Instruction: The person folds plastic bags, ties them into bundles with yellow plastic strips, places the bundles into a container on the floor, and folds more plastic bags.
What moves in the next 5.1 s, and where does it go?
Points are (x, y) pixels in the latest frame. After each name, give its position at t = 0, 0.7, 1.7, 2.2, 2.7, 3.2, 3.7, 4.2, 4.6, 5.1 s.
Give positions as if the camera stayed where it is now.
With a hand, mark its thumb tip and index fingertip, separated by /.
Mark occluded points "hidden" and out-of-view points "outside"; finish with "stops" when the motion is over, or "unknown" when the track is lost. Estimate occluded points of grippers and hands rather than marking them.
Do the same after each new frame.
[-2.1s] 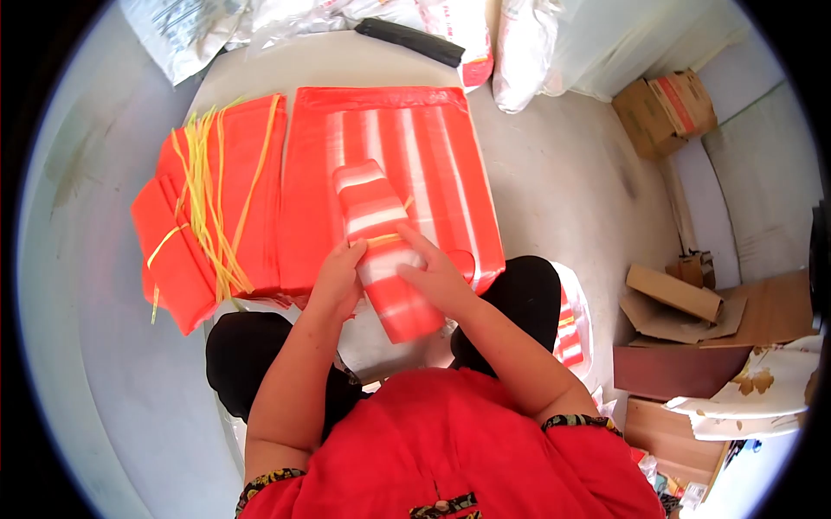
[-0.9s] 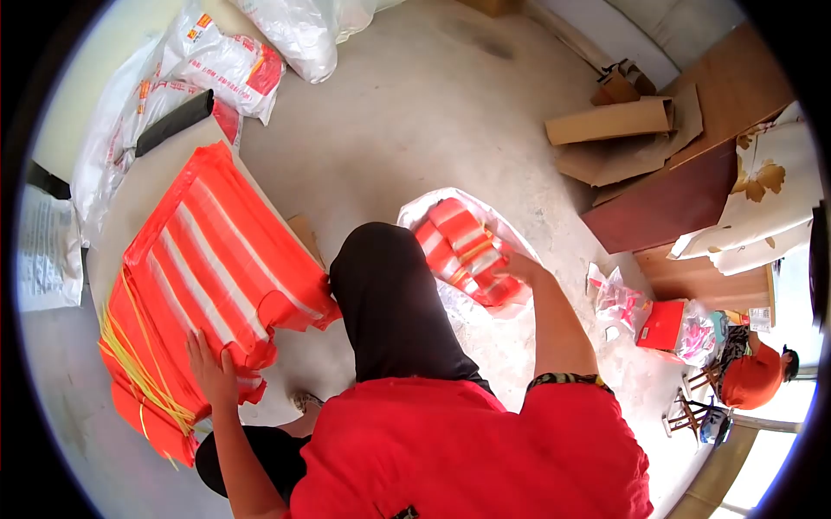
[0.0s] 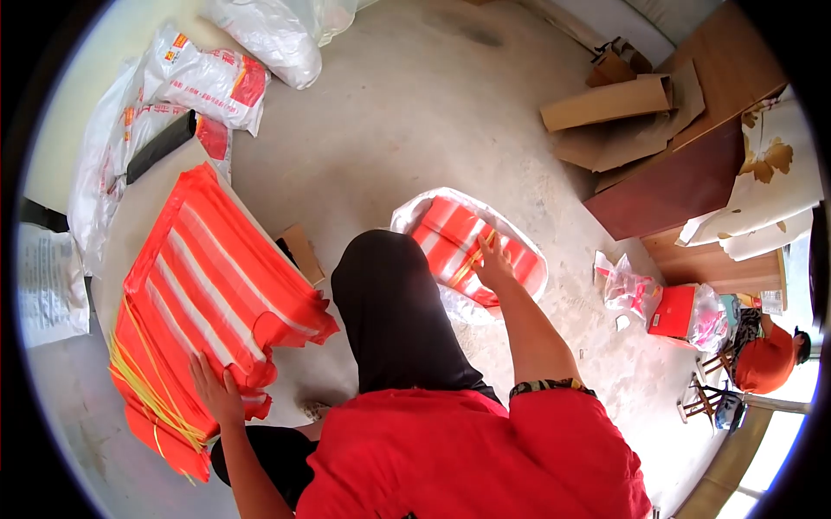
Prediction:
tied bundle of red-and-white striped bags: (474, 261) (476, 258) (411, 335) stops
red-and-white striped plastic bags: (221, 288) (221, 288) (221, 288) (213, 297) (211, 296) (211, 300) (210, 309) (204, 304) (207, 295) (204, 295)
right hand: (474, 266)/(483, 234) (493, 251)/(503, 238) (264, 358)/(236, 358) (233, 336)/(243, 341) (234, 331)/(243, 335) (238, 348)/(240, 344) (249, 435)/(235, 435) (207, 383)/(186, 365) (225, 343)/(213, 321) (228, 338)/(220, 327)

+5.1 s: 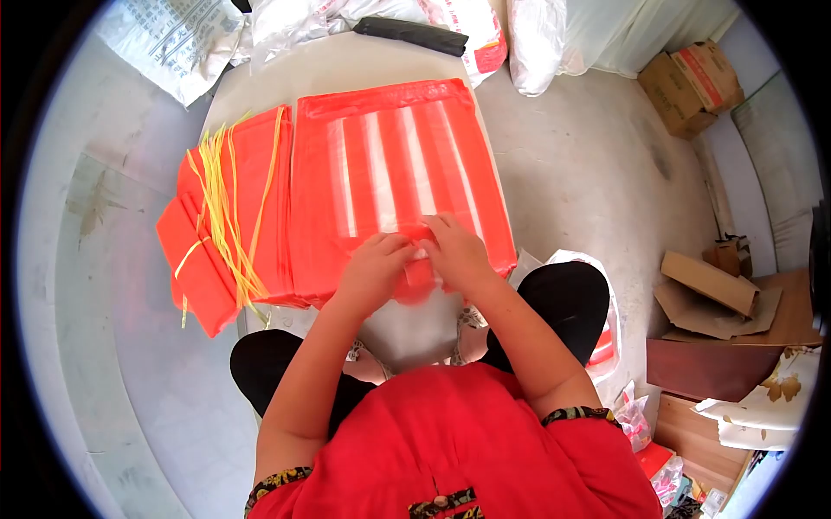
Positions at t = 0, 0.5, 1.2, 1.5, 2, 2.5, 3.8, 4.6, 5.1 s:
red-and-white striped plastic bags: (396, 184) (399, 191) (404, 198) (398, 209) (393, 205) (389, 203) (388, 205) (392, 199) (389, 193)
left hand: (399, 262)/(411, 248) (400, 273)/(417, 254) (373, 265)/(382, 255) (379, 285)/(395, 267) (381, 295)/(404, 276) (374, 296)/(397, 279) (374, 281)/(389, 265) (382, 274)/(385, 257) (364, 265)/(373, 248)
right hand: (430, 242)/(426, 226) (439, 263)/(431, 256) (479, 238)/(488, 215) (472, 301)/(486, 270) (428, 257)/(418, 242) (408, 255)/(401, 237) (441, 351)/(442, 351) (412, 276)/(402, 253) (423, 263)/(403, 247)

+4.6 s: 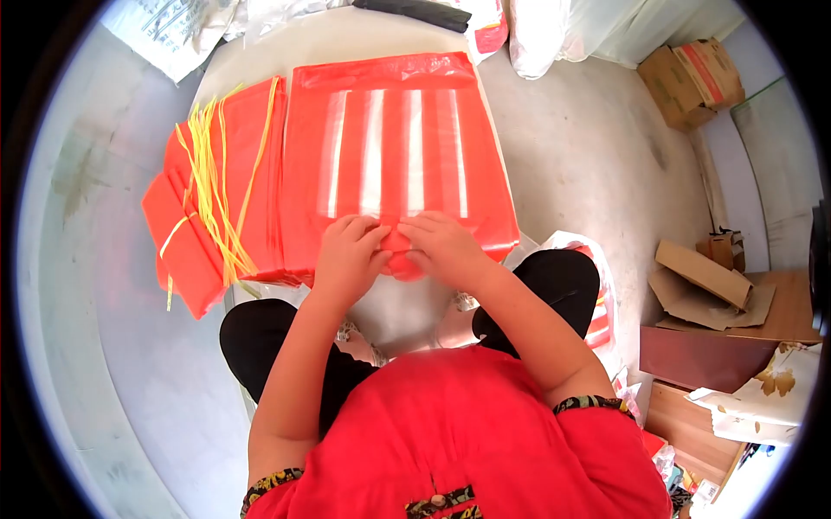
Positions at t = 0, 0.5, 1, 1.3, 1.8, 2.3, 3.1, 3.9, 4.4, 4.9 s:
red-and-white striped plastic bags: (393, 166) (391, 160) (384, 190) (384, 186) (388, 188) (389, 189) (396, 202) (398, 199) stops
left hand: (381, 246)/(384, 228) (361, 237)/(372, 219) (328, 239)/(320, 236) (325, 228)/(316, 223) (329, 237)/(315, 224) (314, 255)/(323, 225) (315, 211)/(309, 214) (322, 196)/(310, 197) (389, 240)/(386, 201) (345, 236)/(346, 197)
right hand: (413, 250)/(403, 225) (425, 236)/(404, 218) (420, 213)/(421, 209) (428, 206)/(434, 197) (470, 247)/(460, 224) (479, 239)/(461, 218) (484, 190)/(487, 177) (481, 200)/(479, 186) (400, 250)/(399, 203) (445, 230)/(425, 190)

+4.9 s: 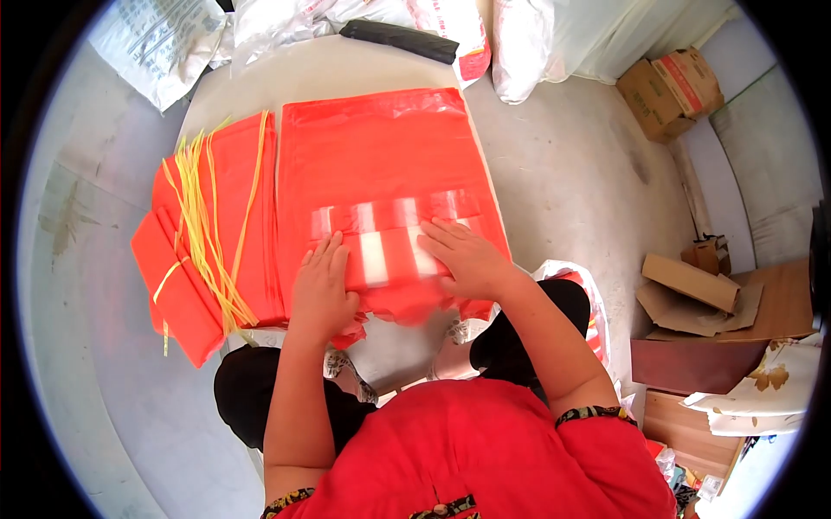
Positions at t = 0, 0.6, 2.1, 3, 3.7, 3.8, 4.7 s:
red-and-white striped plastic bags: (392, 244) (392, 253) (358, 261) (352, 247) (344, 257) (346, 257) (347, 265)
left hand: (346, 286)/(345, 246) (325, 265)/(306, 232) (341, 313)/(321, 277) (337, 304)/(346, 262) (379, 329)/(363, 281) (380, 334)/(366, 284) (266, 288)/(236, 273)
right hand: (444, 276)/(423, 237) (469, 232)/(463, 209) (386, 302)/(377, 279) (360, 229)/(362, 215) (348, 255)/(336, 222) (347, 270)/(333, 242) (343, 278)/(366, 204)

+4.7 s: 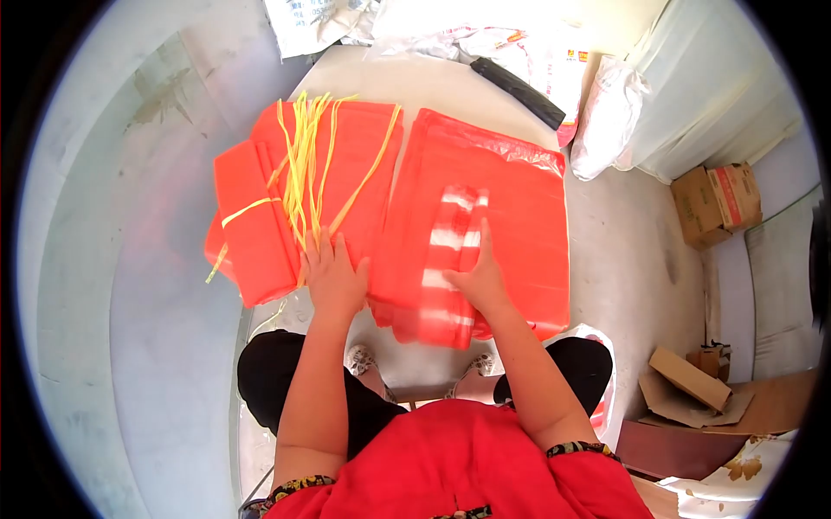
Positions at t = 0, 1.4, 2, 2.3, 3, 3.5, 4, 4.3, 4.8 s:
red-and-white striped plastic bags: (452, 265) (462, 266) stops
yellow plastic strip: hidden (461, 262) (482, 266) (491, 255) (492, 260) (437, 250) (437, 247) (447, 257) (438, 246)
left hand: (362, 259)/(336, 233) (445, 281)/(436, 250) (441, 284)/(423, 249) (401, 260)/(398, 249) (409, 242)/(411, 236) (434, 255)/(438, 242) (432, 253)/(430, 253) (442, 256)/(440, 255) (417, 242)/(414, 243)
right hand: (446, 275)/(486, 221) (484, 274)/(476, 273) (496, 251)/(488, 251) (507, 231)/(492, 232) (504, 235)/(494, 236) (431, 257)/(432, 251) (448, 262)/(445, 248) (456, 259)/(452, 250) (455, 249)/(448, 238)

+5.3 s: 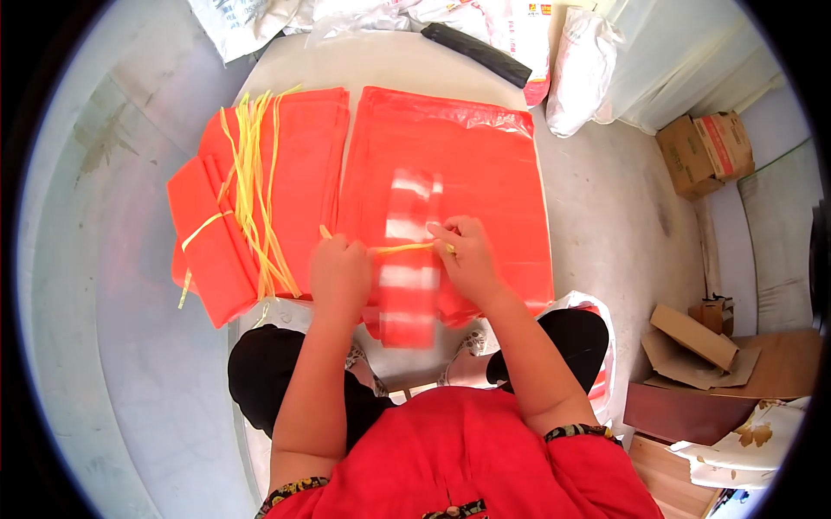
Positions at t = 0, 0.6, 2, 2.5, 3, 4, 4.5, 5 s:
red-and-white striped plastic bags: (410, 259) (410, 259) (410, 259) (410, 259) (410, 259) (406, 276) (384, 285) (492, 231)
yellow plastic strip: (404, 248) (402, 254) (403, 255) (400, 250) (402, 254) (404, 261) (386, 265) (481, 220)
left hand: (371, 253)/(359, 257) (373, 259)/(367, 264) (399, 269)/(404, 257) (394, 255)/(393, 252) (401, 265)/(395, 261) (379, 245)/(372, 238) (374, 261)/(380, 250) (466, 297)/(467, 276)
right hand: (438, 243)/(430, 228) (423, 245)/(425, 251) (395, 263)/(404, 257) (405, 265)/(404, 255) (411, 258)/(403, 250) (437, 278)/(444, 237) (424, 265)/(442, 222) (506, 217)/(526, 192)

